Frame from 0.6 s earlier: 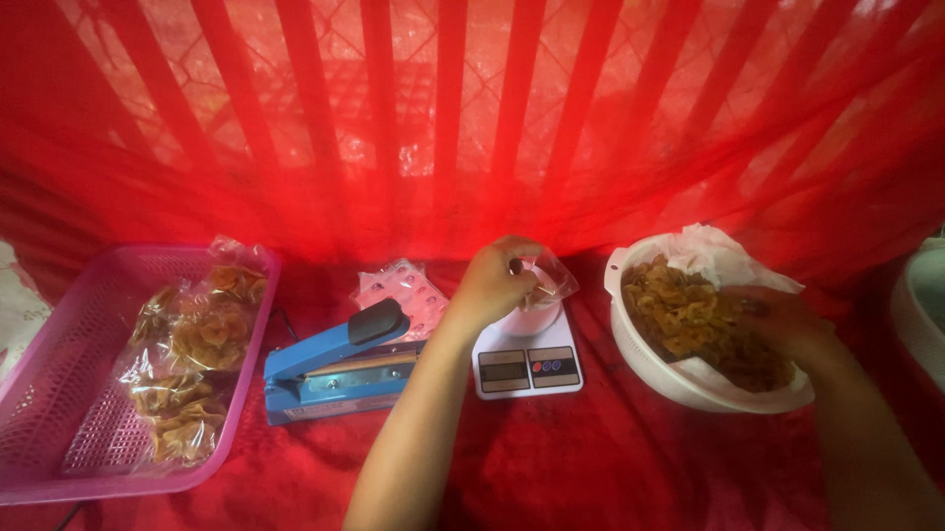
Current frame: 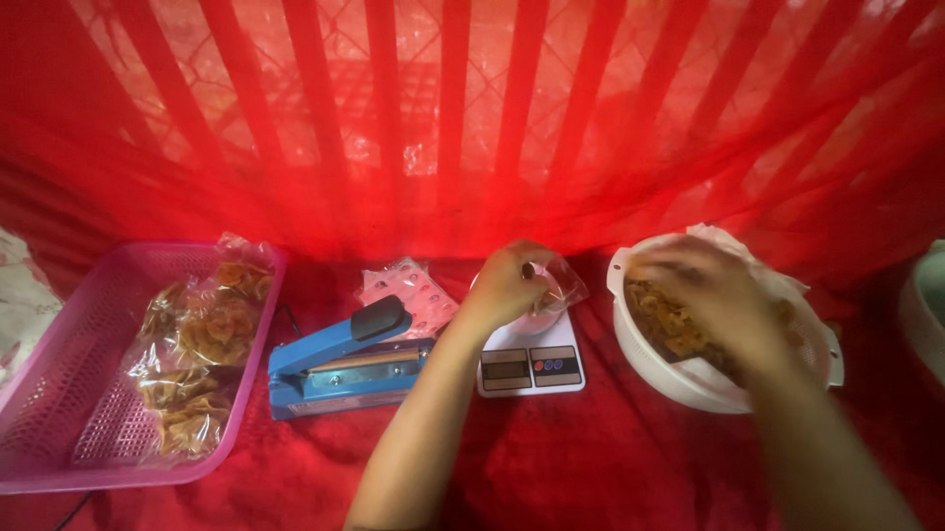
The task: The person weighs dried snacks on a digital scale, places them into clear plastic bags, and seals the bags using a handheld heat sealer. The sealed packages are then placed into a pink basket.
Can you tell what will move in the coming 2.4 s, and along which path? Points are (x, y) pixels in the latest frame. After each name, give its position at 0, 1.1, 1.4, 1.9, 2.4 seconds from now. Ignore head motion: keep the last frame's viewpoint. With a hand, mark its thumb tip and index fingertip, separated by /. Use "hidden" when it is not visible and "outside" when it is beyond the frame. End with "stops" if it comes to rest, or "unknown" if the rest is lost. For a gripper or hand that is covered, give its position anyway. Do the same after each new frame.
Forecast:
clear plastic bag: (549, 286) (522, 282) (528, 293) (531, 297) (535, 296)
pinch of dried snacks: (639, 271) (522, 277) hidden hidden hidden
left hand: (545, 288)/(559, 270) (528, 283)/(516, 250) (514, 299)/(525, 304) (518, 306)/(517, 309) (521, 311)/(535, 311)
right hand: (652, 274)/(639, 264) (541, 285)/(539, 255) (554, 321)/(542, 304) (615, 283)/(611, 273) (647, 298)/(635, 279)

